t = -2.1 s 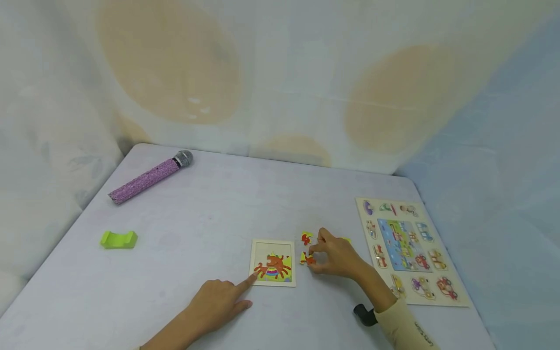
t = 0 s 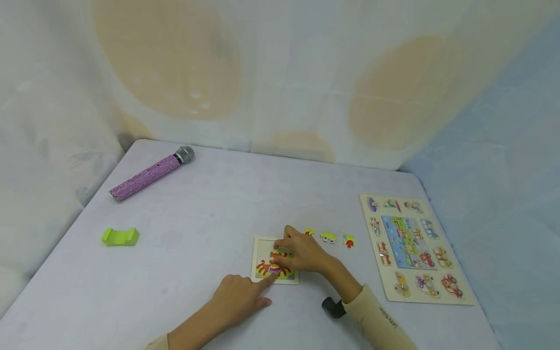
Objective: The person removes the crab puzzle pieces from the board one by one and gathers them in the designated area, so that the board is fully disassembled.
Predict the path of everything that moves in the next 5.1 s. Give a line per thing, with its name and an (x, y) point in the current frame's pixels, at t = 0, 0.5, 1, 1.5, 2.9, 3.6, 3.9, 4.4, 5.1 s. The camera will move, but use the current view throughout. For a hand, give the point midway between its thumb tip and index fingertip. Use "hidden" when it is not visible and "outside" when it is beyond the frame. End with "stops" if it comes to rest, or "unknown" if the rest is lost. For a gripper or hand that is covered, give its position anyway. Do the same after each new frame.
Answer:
crab puzzle piece, orange body section: (277, 257) (278, 258) (277, 256) (277, 257) (273, 259) (277, 256) (300, 254) (328, 259) (325, 257)
left hand: (276, 289) (281, 287) (289, 282) (289, 277) (256, 270) (258, 271) (258, 271) (257, 271) (262, 272)
right hand: (274, 255) (280, 248) (280, 249) (282, 249) (275, 259) (277, 255) (300, 253) (329, 259) (308, 254)

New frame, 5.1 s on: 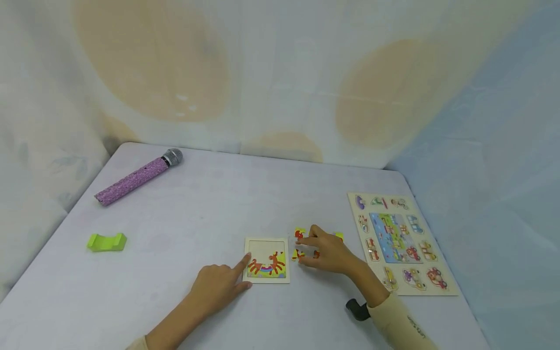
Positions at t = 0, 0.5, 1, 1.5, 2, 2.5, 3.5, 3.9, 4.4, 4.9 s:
left hand: (253, 272) (274, 284) (274, 285) (274, 285) (262, 271) (252, 257) (273, 287) stops
right hand: (299, 253) (277, 253) (278, 254) (285, 253) (283, 260) stops

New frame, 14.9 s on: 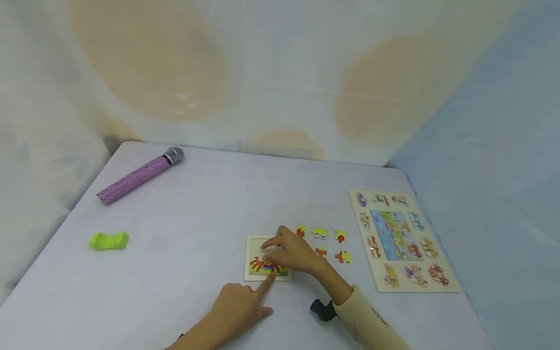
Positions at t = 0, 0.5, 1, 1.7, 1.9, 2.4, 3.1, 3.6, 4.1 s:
crab puzzle corner piece with orange legs: (255, 264) (254, 265) (257, 266) (257, 264) (257, 264) (256, 265) (257, 265) (256, 262) (282, 261)
left hand: (275, 292) (272, 290) (272, 290) (273, 288) (272, 290) (245, 262) (249, 258) stops
right hand: (265, 254) (257, 263) (259, 253) (263, 253) (262, 256) (258, 265) (258, 267) (259, 265) (283, 264)

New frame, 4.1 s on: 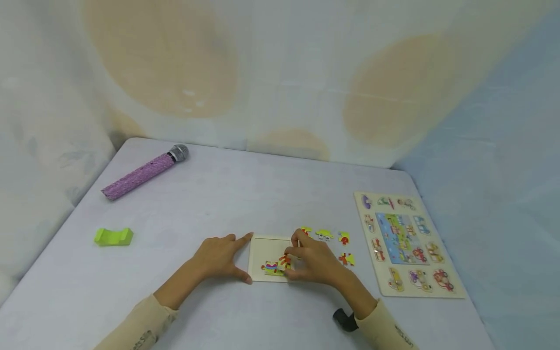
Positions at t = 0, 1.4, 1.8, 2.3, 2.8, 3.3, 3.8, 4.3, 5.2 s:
crab puzzle corner piece with orange legs: (285, 262) (302, 278) stops
crab puzzle piece with rainbow stripes: (271, 267) (271, 267) (270, 266) (271, 265) (271, 261) (271, 261) (270, 259) (269, 259) (265, 257)
crab puzzle corner piece with legs and blue patch: (282, 272) (282, 272) hidden hidden hidden (283, 261) (282, 261) (282, 260) (281, 255)
left hand: (253, 257) (256, 264) (283, 304) (297, 299) (295, 296) (266, 281) (272, 274) (271, 274) (267, 272)
right hand: (286, 265) (278, 264) (269, 265) (267, 267) (268, 263) (285, 262) (286, 263) (286, 261) (274, 256)

